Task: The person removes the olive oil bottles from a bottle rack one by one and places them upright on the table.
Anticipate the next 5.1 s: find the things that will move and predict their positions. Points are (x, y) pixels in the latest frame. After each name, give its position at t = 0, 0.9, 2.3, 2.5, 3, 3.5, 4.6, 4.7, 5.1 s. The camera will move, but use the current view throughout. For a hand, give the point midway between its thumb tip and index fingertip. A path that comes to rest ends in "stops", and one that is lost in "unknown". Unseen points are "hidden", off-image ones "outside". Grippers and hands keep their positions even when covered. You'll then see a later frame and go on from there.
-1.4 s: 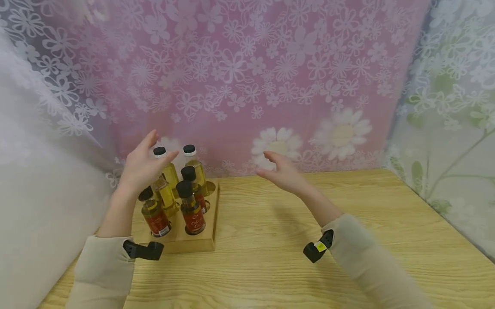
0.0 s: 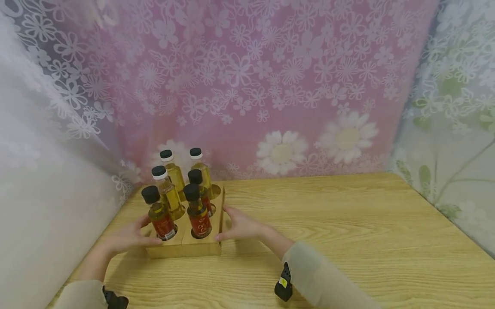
wooden bottle rack: (186, 225) (185, 225) (213, 221) (218, 222) (234, 223) (249, 224) (262, 227) stops
pale oil bottle with white collar: (201, 173) (201, 173) (225, 170) (231, 169) (245, 170) (258, 171) (269, 174) stops
red-label olive oil bottle: (203, 195) (202, 195) (230, 191) (236, 190) (250, 184) (263, 185) (273, 197) stops
red-label olive oil bottle: (198, 214) (198, 214) (227, 211) (234, 212) (251, 212) (267, 216) (281, 220) stops
golden oil bottle with white collar: (174, 175) (173, 175) (200, 171) (205, 171) (220, 170) (233, 170) (242, 169) stops
left hand: (165, 225) (174, 231) (201, 225) (206, 225) (221, 224) (234, 226) (243, 230) stops
right hand: (223, 219) (221, 224) (248, 222) unknown

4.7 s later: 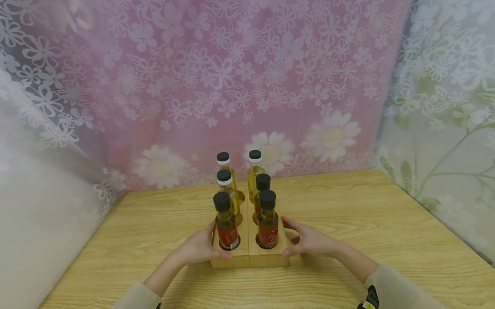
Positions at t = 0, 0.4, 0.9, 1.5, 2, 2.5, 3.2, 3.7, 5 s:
pale oil bottle with white collar: (255, 175) (255, 175) (255, 175) (255, 175) (255, 175) (256, 174) (263, 165) (279, 158) (339, 179)
right hand: (287, 231) (291, 217) (287, 186) (266, 172) (261, 173) (263, 175) (271, 160) (286, 151) (345, 167)

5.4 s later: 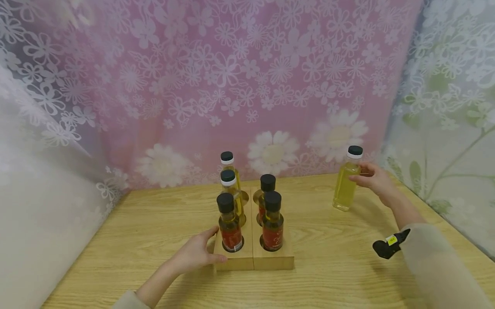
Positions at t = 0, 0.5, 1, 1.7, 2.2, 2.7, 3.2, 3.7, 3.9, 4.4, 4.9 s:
red-label olive oil bottle: (264, 200) (264, 200) (264, 200) (264, 200) (264, 200) (264, 200) (263, 200) (268, 195) (273, 189) (290, 185) (321, 183)
right hand: (356, 169) (361, 172) (369, 181) (323, 183) (297, 189) (279, 199) (271, 201) (272, 198) (276, 192) (294, 181) (325, 178)

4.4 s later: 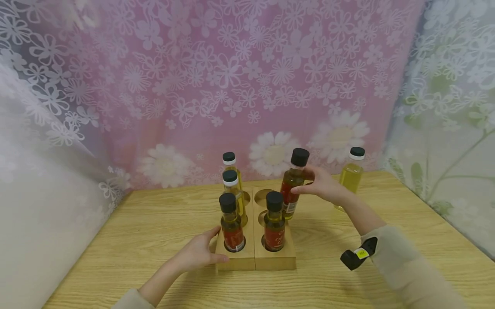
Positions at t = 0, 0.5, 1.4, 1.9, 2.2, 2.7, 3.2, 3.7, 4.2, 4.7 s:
red-label olive oil bottle: (292, 185) (322, 184) (364, 195) (369, 197) stops
right hand: (296, 181) (327, 178) (366, 187) (372, 190) (373, 189) (376, 191) (389, 196) (363, 194) (329, 197) (304, 208)

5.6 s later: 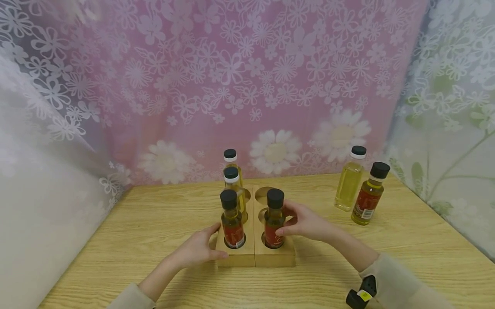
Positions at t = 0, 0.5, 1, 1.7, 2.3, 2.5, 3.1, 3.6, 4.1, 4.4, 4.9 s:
red-label olive oil bottle: (275, 221) (276, 219) (293, 205) (344, 203) (377, 210) (383, 213) (391, 215) stops
right hand: (277, 219) (279, 216) (298, 197) (349, 198) (380, 203) (387, 204) (398, 207) (401, 207) (409, 219) (413, 221) (389, 224)

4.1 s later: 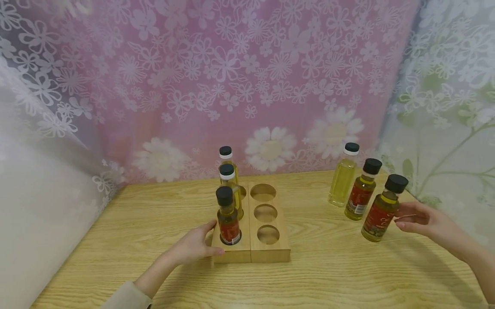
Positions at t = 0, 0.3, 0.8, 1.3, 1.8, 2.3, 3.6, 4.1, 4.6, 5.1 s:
right hand: (400, 214) (403, 215) (380, 219) (340, 203) (308, 185) (282, 172) (241, 167) (236, 169) (235, 170) (241, 164)

